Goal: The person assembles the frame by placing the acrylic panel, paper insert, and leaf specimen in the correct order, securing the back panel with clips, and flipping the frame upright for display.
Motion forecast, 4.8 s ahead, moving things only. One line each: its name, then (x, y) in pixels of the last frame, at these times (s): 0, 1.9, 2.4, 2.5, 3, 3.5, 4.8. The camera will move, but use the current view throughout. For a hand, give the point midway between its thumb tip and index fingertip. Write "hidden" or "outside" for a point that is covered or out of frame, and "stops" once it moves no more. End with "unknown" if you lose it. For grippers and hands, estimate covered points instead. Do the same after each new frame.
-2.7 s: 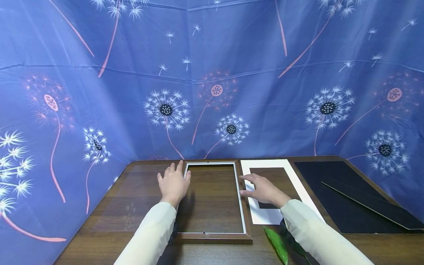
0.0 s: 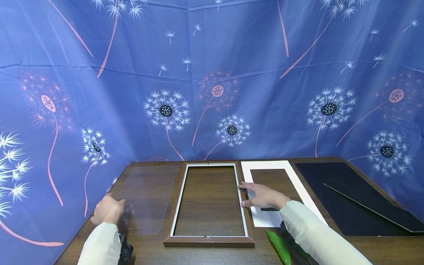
clear acrylic panel: (141, 197) hidden hidden hidden (149, 171) (175, 176) (208, 197)

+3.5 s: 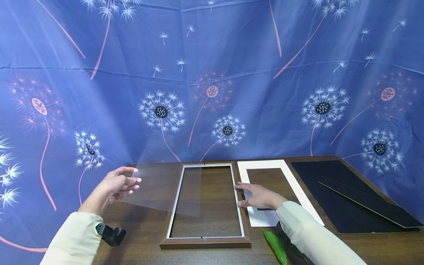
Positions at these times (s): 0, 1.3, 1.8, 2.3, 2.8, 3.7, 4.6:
clear acrylic panel: (169, 177) (203, 197) (204, 199) stops
left hand: (137, 178) (174, 199) (178, 203) (179, 206) (180, 208) (181, 210) (191, 214)

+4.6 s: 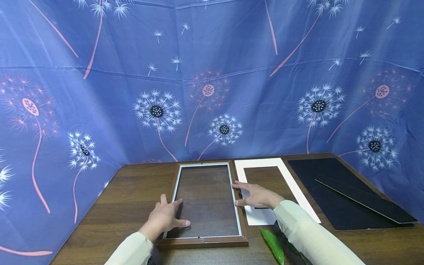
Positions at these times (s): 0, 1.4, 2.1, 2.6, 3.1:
left hand: (188, 214) (176, 207) stops

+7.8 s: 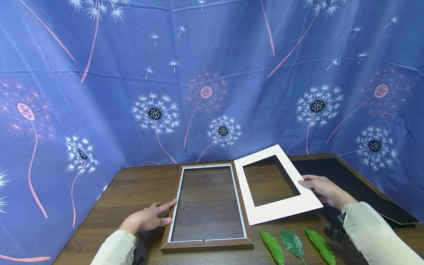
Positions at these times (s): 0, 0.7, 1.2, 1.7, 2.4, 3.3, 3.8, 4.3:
white paper mat insert: (272, 182) (280, 166) (272, 170) (264, 174) (244, 184) (232, 191) (225, 194) (215, 196)
right hand: (306, 180) (318, 167) unknown

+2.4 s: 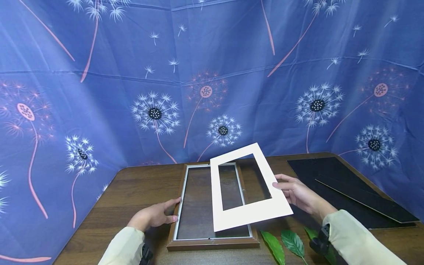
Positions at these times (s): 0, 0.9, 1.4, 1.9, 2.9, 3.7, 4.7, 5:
white paper mat insert: (244, 183) (232, 191) (226, 193) (215, 196) stops
right hand: (277, 182) (263, 190) (259, 191) (250, 194) (244, 196) (245, 198) stops

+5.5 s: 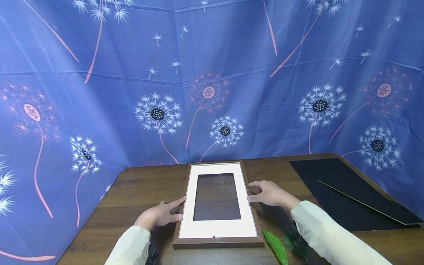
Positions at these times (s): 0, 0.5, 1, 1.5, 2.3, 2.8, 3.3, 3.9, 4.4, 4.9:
long bright green leaf: (276, 247) (276, 247) (276, 247) (276, 247) (276, 247) (276, 247) (275, 246) (273, 242) (274, 239) (273, 238)
right hand: (253, 195) (265, 198) (278, 206) (287, 220) (292, 246) (293, 262) stops

